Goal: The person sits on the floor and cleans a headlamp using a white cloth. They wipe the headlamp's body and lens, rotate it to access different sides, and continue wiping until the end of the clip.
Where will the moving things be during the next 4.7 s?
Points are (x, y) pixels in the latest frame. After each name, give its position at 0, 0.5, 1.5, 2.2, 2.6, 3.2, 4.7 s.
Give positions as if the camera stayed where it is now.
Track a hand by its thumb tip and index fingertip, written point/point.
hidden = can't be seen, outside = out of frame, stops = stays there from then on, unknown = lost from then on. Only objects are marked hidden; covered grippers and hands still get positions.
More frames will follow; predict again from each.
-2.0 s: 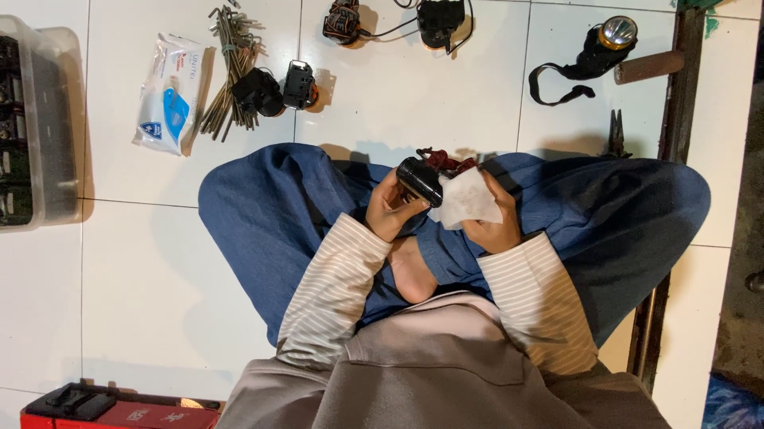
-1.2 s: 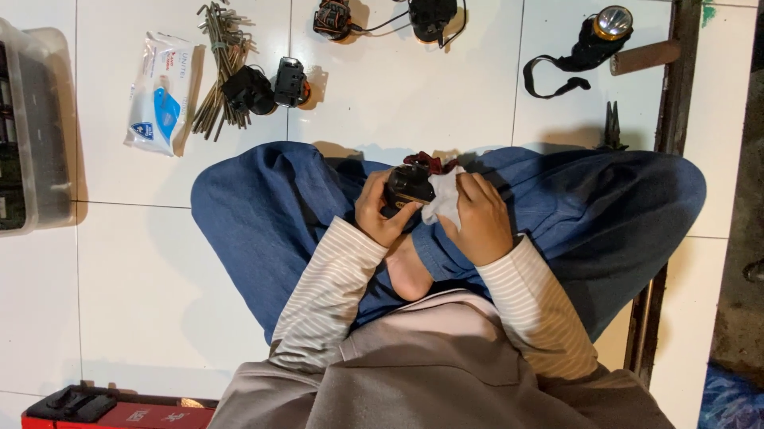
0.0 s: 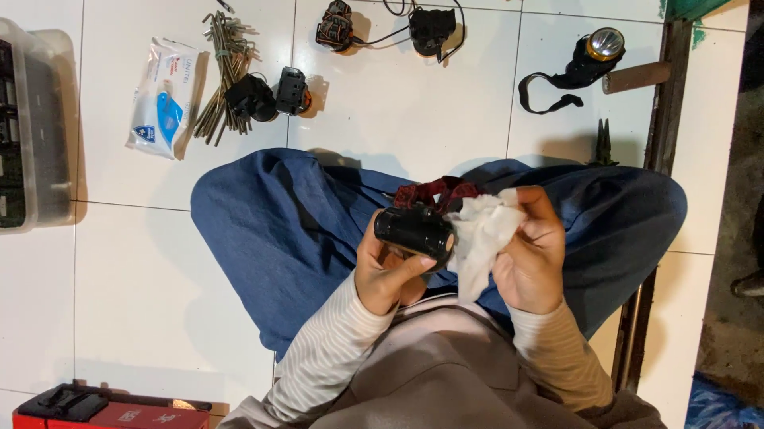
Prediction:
black headlamp with red strap: (414, 229) (403, 235) (441, 265) (447, 292) (444, 289) (425, 263) (421, 249)
white cleaning cloth: (482, 238) (515, 249) (498, 260) (498, 258) (491, 251) (484, 245) (460, 241)
left hand: (431, 256)/(409, 227) (418, 250)/(401, 208) (464, 302)/(454, 241) (465, 330)/(424, 201) (463, 336)/(457, 239) (449, 271)/(411, 248) (463, 262)/(429, 237)
right hand: (492, 222)/(507, 196) (562, 241)/(567, 238) (485, 252)/(494, 246) (483, 264)/(492, 258) (445, 243)/(456, 248) (461, 267)/(461, 248) (427, 233)/(459, 252)

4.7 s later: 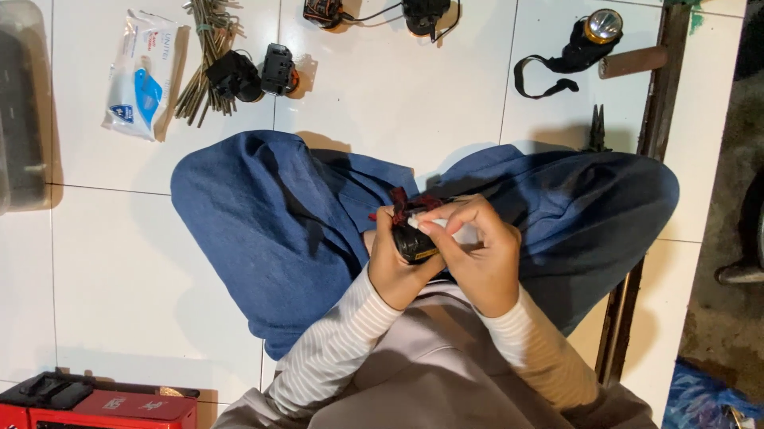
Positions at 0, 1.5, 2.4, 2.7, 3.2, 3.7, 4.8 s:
black headlamp with red strap: (412, 238) (397, 243) (391, 243) (397, 245) (406, 254) (407, 256) (391, 246)
white cleaning cloth: (451, 230) (470, 220) (462, 212) (442, 210) (430, 210) (450, 225) (452, 230)
left hand: (454, 252)/(420, 226) (413, 253)/(385, 219) (407, 250)/(374, 218) (415, 254)/(383, 226) (418, 263)/(394, 230) (419, 263)/(398, 230) (378, 247)/(360, 242)
right hand: (417, 222)/(450, 241) (449, 211)/(434, 223) (423, 201)/(416, 210) (435, 203)/(424, 215) (443, 201)/(429, 208) (446, 210)/(435, 216) (439, 225)/(423, 237)

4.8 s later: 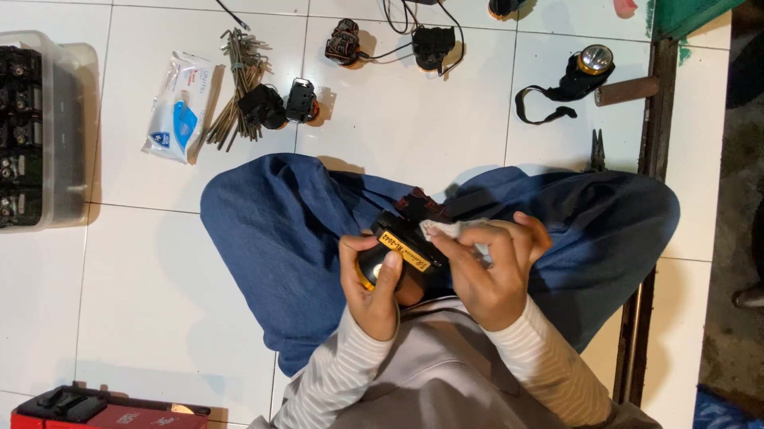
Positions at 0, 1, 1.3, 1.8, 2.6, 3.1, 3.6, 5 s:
black headlamp with red strap: (402, 251) (406, 252) (404, 257) (408, 257) (418, 279) (420, 287) (429, 291) (425, 293)
white cleaning cloth: (460, 234) (470, 245) (456, 240) (470, 251) (479, 250) (490, 260) (503, 320) (469, 301)
left hand: (391, 252)/(374, 248) (393, 268)/(374, 262) (403, 278)/(374, 270) (418, 282)/(380, 262) (436, 301)/(400, 299) (439, 312)/(413, 308) (431, 308)/(416, 319) (432, 310)/(403, 318)
right hand: (447, 230)/(433, 240) (478, 246)/(466, 245) (467, 236)/(435, 241) (481, 253)/(456, 253) (458, 265)/(444, 261) (461, 265)/(448, 266) (521, 316)/(511, 304) (487, 288)/(464, 292)

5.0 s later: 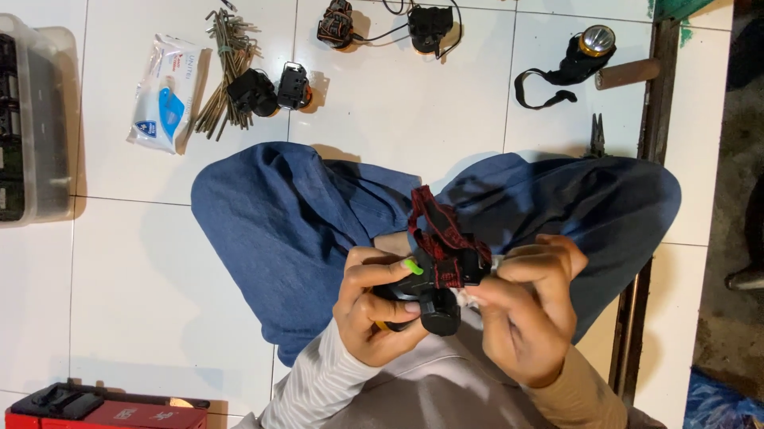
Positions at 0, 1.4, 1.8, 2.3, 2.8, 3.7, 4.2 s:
black headlamp with red strap: (427, 286) (428, 278) (415, 269) (407, 255) (414, 255) (407, 229) (394, 226)
white cleaning cloth: (474, 294) (488, 267) (489, 300) (473, 293) (459, 288) (444, 235) (451, 244)
left hand: (435, 303)/(406, 312) (428, 300)/(418, 302) (416, 291)/(409, 294) (410, 275)/(400, 283) (421, 276)/(409, 286) (415, 239)/(407, 260) (407, 232)/(384, 248)
right hand: (492, 281)/(468, 285) (465, 276)/(504, 260) (458, 293)/(447, 268) (421, 273)/(431, 248) (423, 271)/(440, 254) (424, 240)/(466, 248) (478, 234)/(499, 247)

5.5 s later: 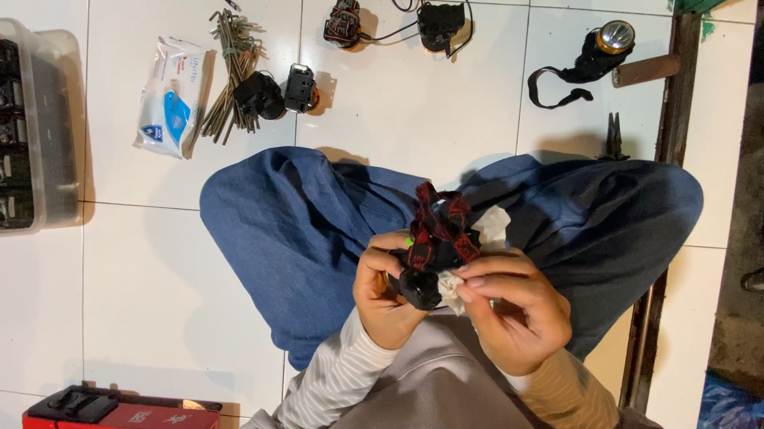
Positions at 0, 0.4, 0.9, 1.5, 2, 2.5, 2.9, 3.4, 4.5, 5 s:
black headlamp with red strap: (424, 268) (410, 251) (409, 241) (422, 229) (415, 224) (396, 219) (395, 220) (399, 225) (395, 236) (399, 236)
white cleaning cloth: (472, 260) (461, 241) (462, 232) (485, 252) (477, 231) (493, 236) (497, 236) (490, 228) (455, 230) (467, 221)
left hand: (439, 286)/(403, 278) (436, 275)/(399, 264) (438, 264)/(401, 248) (404, 248)/(400, 228) (398, 246)/(392, 222) (383, 238)/(374, 220) (386, 241)/(374, 221) (393, 242)/(383, 221) (376, 251)/(375, 235) (370, 244)/(377, 229)
right hand: (461, 285)/(477, 288) (429, 278)/(425, 270) (454, 248)/(439, 251) (508, 222)/(491, 201) (483, 226)/(492, 219) (510, 213)/(507, 209) (530, 222)/(529, 213) (544, 216)/(523, 191) (434, 261)/(436, 266) (445, 249)/(458, 221)

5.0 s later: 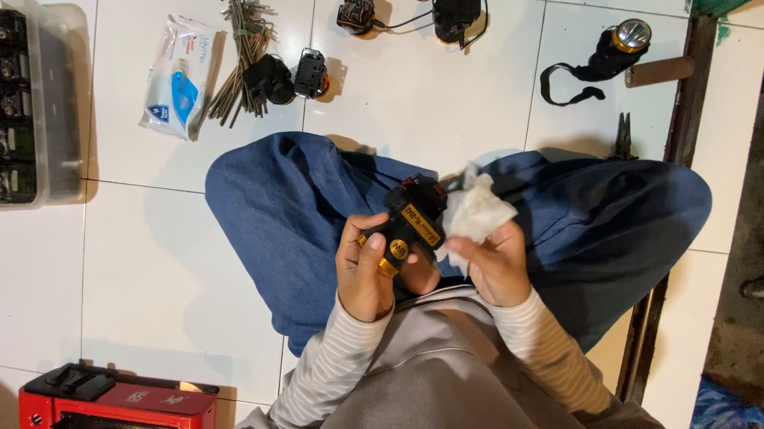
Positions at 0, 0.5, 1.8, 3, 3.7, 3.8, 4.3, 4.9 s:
black headlamp with red strap: (407, 226) (397, 222) (433, 239) (445, 249) stops
white cleaning cloth: (475, 214) (503, 209) (496, 243) (520, 235) (520, 245) (517, 241) stops
left hand: (377, 233)/(384, 219) (367, 230)/(372, 214) (439, 272)/(416, 244) (468, 284)/(436, 255) (466, 305)/(468, 286) (466, 293)/(469, 284) (471, 301)/(468, 292) (462, 293)/(463, 288)
right hand: (452, 241)/(466, 214) (501, 250)/(501, 221) (485, 233)/(515, 204) (563, 240)/(565, 206) (485, 258)/(497, 268) (482, 257)/(494, 276) (484, 268)/(500, 260) (502, 255)/(526, 229)

